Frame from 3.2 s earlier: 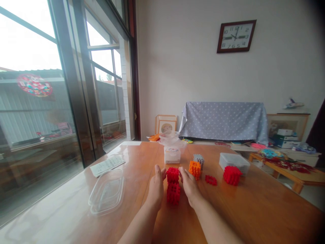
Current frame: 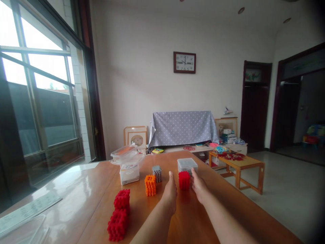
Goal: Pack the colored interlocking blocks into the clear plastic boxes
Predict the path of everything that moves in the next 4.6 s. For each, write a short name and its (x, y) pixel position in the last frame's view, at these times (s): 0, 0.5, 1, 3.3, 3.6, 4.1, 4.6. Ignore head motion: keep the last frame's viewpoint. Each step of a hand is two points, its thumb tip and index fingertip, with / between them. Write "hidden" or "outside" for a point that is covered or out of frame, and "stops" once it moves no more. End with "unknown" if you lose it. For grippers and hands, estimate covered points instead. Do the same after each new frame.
red interlocking block cube: (184, 180) (184, 180) (175, 187) (150, 197) stops
clear box with gray contents: (187, 166) (187, 166) (187, 166) (185, 167) (186, 172) (190, 182) (190, 186)
left hand: (173, 172)/(179, 179) (173, 170)/(181, 179) (170, 176)/(177, 185) (143, 198)/(143, 198) (144, 196)/(144, 196) (144, 201)/(143, 199) (146, 206)/(141, 196)

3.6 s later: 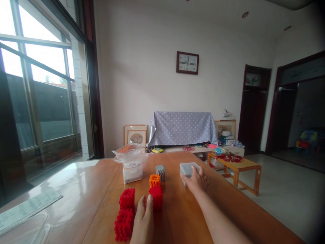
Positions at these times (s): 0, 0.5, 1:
clear box with gray contents: (189, 173) (194, 183) (197, 189)
left hand: (151, 196)/(149, 196) (152, 201)/(149, 199) (154, 206)/(147, 196)
right hand: (184, 175)/(193, 167) (188, 185)/(200, 175) (188, 196)/(197, 185)

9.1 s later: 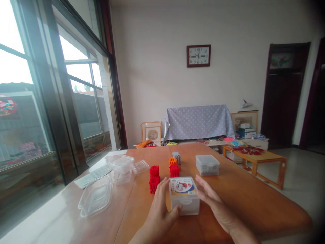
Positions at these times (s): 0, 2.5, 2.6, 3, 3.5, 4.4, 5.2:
left hand: (177, 207)/(170, 182) (165, 199)/(164, 195) (157, 194)/(156, 190) unknown
right hand: (201, 189)/(197, 177) (199, 165)/(196, 170) (201, 168)/(197, 172) (201, 169)/(197, 174) (200, 170)/(197, 174) stops

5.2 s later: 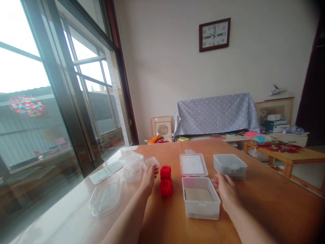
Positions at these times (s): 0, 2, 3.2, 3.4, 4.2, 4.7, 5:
red interlocking block cube: (166, 173) (165, 174) (167, 182) stops
left hand: (155, 164)/(158, 168) (159, 162)/(168, 171) (163, 173)/(166, 181) (163, 173)/(166, 179) (161, 174)/(164, 172) (156, 173)/(161, 172) (155, 171)/(159, 171)
right hand: (218, 173)/(215, 176) (163, 205)/(160, 204) (164, 217)/(161, 215) (164, 218)/(161, 214) (164, 216)/(161, 213) (177, 205)/(177, 212) (222, 168)/(222, 177)

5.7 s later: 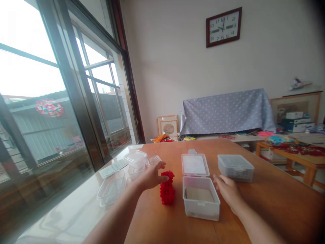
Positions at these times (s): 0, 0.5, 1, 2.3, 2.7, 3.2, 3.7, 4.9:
flat red interlocking piece: (168, 174) (167, 174) (197, 181) (206, 195) (206, 195) (206, 195) (206, 195) hidden
flat red interlocking piece: hidden hidden hidden hidden (168, 174) (171, 170) (202, 185) (205, 192)
left hand: (167, 179)/(167, 166) (164, 180)/(166, 167) (199, 190)/(200, 181) (188, 169)/(191, 170) (170, 176)/(169, 168) (173, 175)/(174, 168) (209, 198)/(208, 190) (173, 168)/(176, 167)

